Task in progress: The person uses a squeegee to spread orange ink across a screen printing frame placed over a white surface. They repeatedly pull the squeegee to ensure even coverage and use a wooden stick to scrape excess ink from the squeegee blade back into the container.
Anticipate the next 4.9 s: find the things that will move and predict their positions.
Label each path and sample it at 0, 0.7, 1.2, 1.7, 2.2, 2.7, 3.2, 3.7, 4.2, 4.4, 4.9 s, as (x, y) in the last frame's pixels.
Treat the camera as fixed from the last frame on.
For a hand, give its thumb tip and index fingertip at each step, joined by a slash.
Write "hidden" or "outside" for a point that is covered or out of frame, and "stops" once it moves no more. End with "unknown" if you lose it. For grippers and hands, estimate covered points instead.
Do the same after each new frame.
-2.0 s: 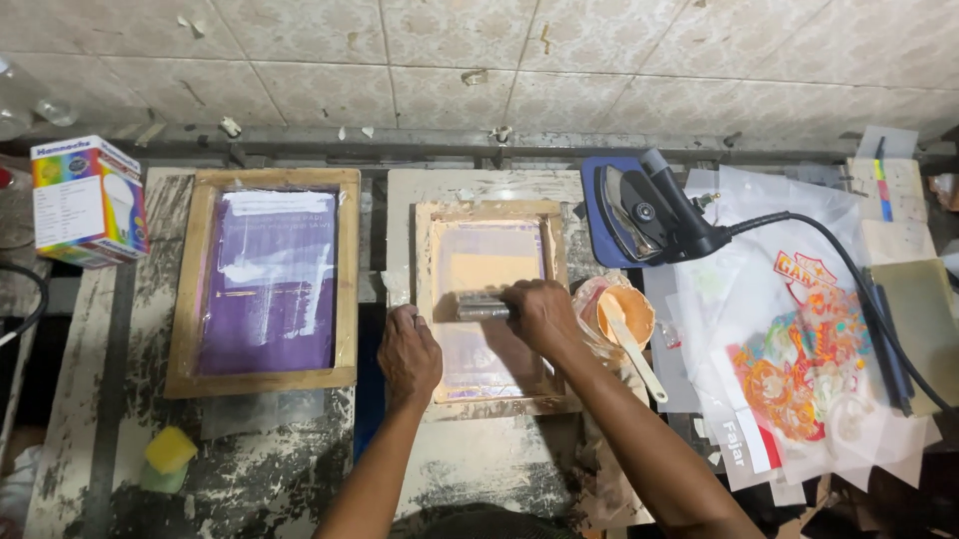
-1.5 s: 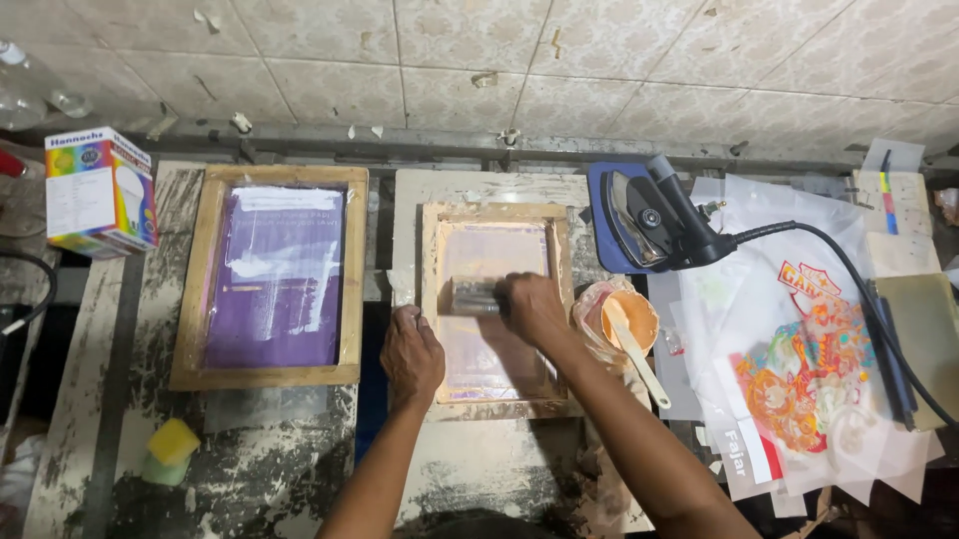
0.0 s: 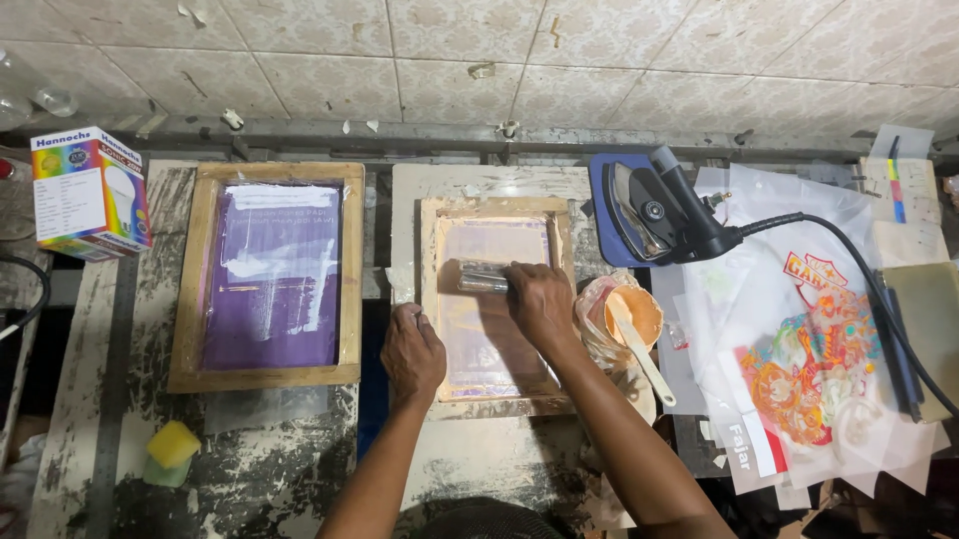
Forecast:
metal-handled squeegee: (499, 280) (491, 245) (492, 329) (495, 312) (490, 266) (505, 303) (504, 285) (495, 309) (492, 273) (499, 317) (493, 287)
right hand: (512, 291)/(506, 278) (506, 257)/(507, 256) (513, 339)/(516, 336) (512, 325)/(511, 320) (513, 274)/(511, 268) (525, 315)/(527, 311) (520, 299)/(520, 296) (511, 324)/(512, 315) (495, 289)/(503, 294) (517, 330)/(516, 327) (512, 299)/(512, 293)

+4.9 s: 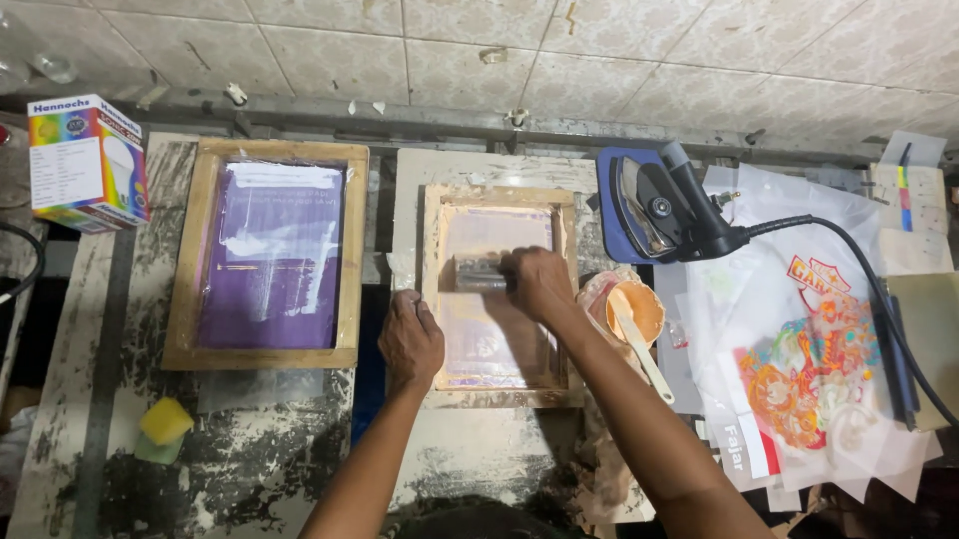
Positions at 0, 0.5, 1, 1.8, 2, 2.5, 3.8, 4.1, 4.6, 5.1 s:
metal-handled squeegee: (494, 275) (498, 256) (498, 231) (496, 266) (496, 304) (497, 267) (502, 314) (501, 272) (500, 265) (502, 211)
right hand: (513, 288)/(513, 283) (510, 269)/(511, 267) (517, 244)/(511, 238) (504, 278)/(506, 279) (512, 315)/(512, 311) (516, 275)/(517, 270) (511, 330)/(507, 307) (511, 288)/(501, 262) (511, 277)/(502, 249) (519, 223)/(517, 197)

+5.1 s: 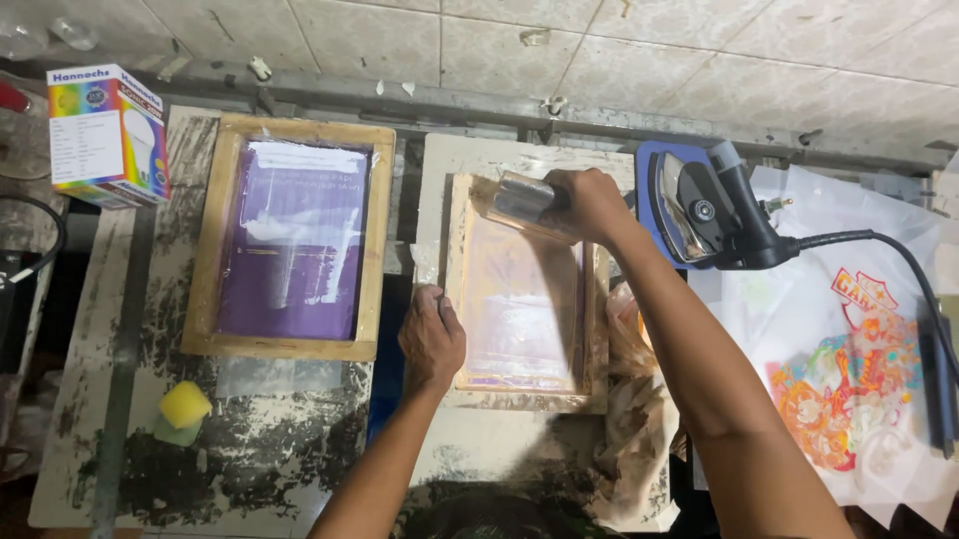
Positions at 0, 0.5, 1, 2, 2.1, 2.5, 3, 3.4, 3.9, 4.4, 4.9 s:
metal-handled squeegee: (533, 208) (590, 274) (570, 344) (497, 328) (502, 329) (518, 332) (521, 330) (521, 328) (519, 326) stops
flat wooden stick: (668, 357) (668, 357) (668, 357) (716, 387) (679, 419) (643, 447) (647, 440) stops
left hand: (443, 300)/(439, 290) (490, 334)/(481, 325) (533, 350)/(536, 348) (466, 298)/(441, 284) (469, 295)/(454, 280) (482, 287)/(488, 290) (485, 286)/(489, 293) (485, 284)/(490, 289) (484, 280)/(489, 286) (483, 279)/(488, 284) (484, 283)/(473, 269)
right hand: (550, 221)/(550, 194) (579, 289)/(602, 275) (524, 377)/(557, 361) (760, 438)/(740, 418) (725, 455)/(701, 439) (687, 477)/(674, 455) (689, 470)/(676, 450) (694, 470)/(680, 448) (692, 462)/(679, 439) (686, 461)/(674, 436) (685, 460)/(671, 435)

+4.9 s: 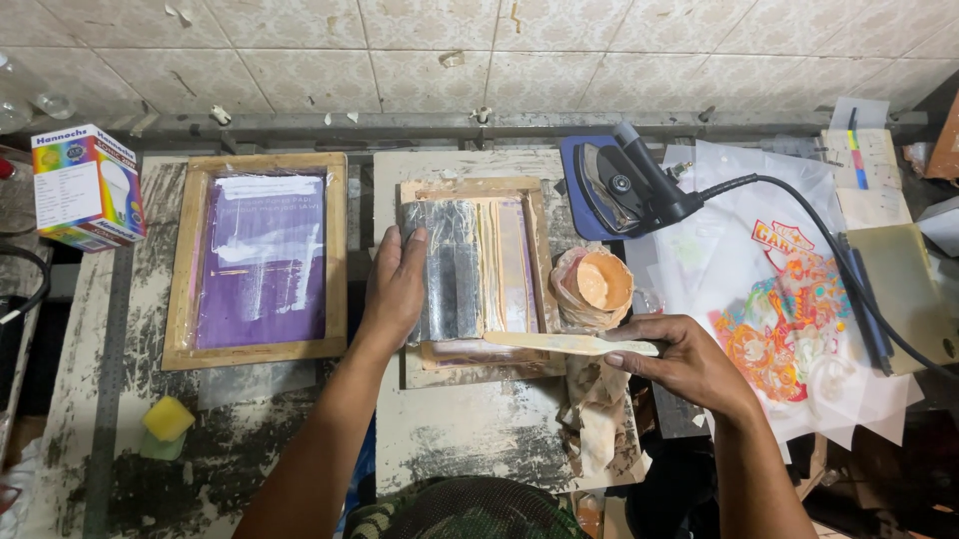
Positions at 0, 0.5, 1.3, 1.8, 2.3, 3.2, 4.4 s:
metal-handled squeegee: (454, 271) (454, 274) (450, 278) (445, 289) (443, 300) (407, 307) (414, 308)
flat wooden stick: (571, 344) (569, 341) (563, 320) (558, 299) (558, 270) (524, 264) (516, 292)
left hand: (417, 235)/(413, 235) (411, 234)/(422, 236) (409, 243)/(418, 249) (404, 255)/(411, 256) (401, 267)/(408, 266) (376, 264)/(374, 259) (376, 278)/(357, 265)
right hand: (606, 360)/(592, 342) (599, 361)/(588, 339) (592, 339)/(586, 318) (589, 317)/(583, 295) (587, 290)/(585, 270) (533, 290)/(534, 274) (515, 337)/(515, 331)

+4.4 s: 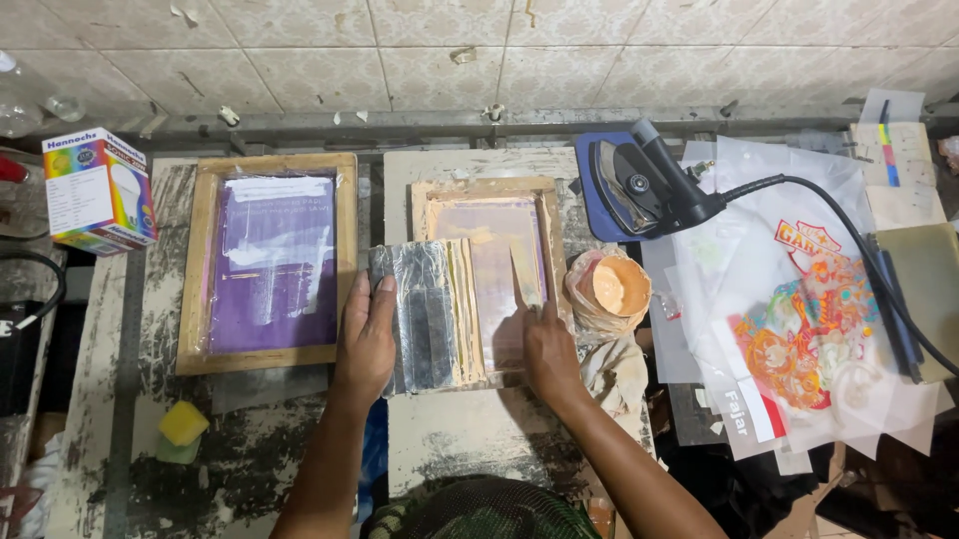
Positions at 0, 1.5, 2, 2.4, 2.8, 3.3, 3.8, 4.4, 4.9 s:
metal-handled squeegee: (426, 316) (421, 299) (418, 303) (423, 301) (438, 296) (451, 300) (452, 313) (449, 326) (415, 323)
flat wooden stick: (529, 295) (523, 274) (525, 294) (606, 341) (572, 372) (575, 355) (581, 323) (583, 284) (544, 287)
left hand: (386, 287)/(367, 271) (383, 269)/(357, 265) (388, 255)/(361, 250) (382, 267)/(358, 258) (399, 257)/(375, 245) (412, 263)/(384, 245) (417, 276)/(397, 261) (416, 289)/(391, 263) (381, 288)/(368, 269)
right hand: (528, 342)/(528, 335) (525, 319)/(524, 286) (529, 347)/(530, 313) (636, 362)/(615, 345) (629, 392)/(599, 373) (628, 372)/(608, 360) (628, 343)/(609, 329) (636, 306)/(618, 286) (566, 316)/(570, 294)

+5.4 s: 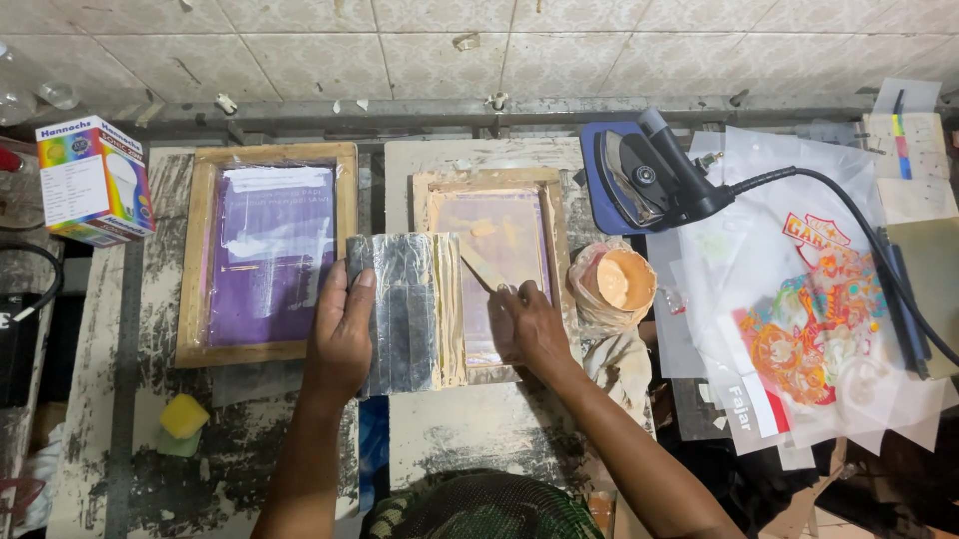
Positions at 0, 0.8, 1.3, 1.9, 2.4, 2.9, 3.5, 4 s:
metal-handled squeegee: (406, 313) (436, 288) (463, 291) (456, 290) (470, 306) (471, 324) (417, 314) (416, 305)
flat wooden stick: (499, 286) (601, 279) (631, 354) (609, 371) (620, 338) (620, 291) (557, 279) (516, 287)
left hand: (379, 272)/(366, 254) (449, 311)/(419, 281) (443, 315)/(441, 319) (428, 321)/(433, 325) (439, 342)/(440, 344) (430, 375)/(443, 370) (397, 350)/(385, 351) (389, 339)/(382, 344)
right hand: (514, 317)/(501, 300) (641, 324)/(632, 306) (688, 384)/(667, 365) (667, 391)/(638, 378) (678, 362)/(660, 351) (673, 316)/(653, 297) (586, 309)/(580, 276) (541, 323)/(533, 327)

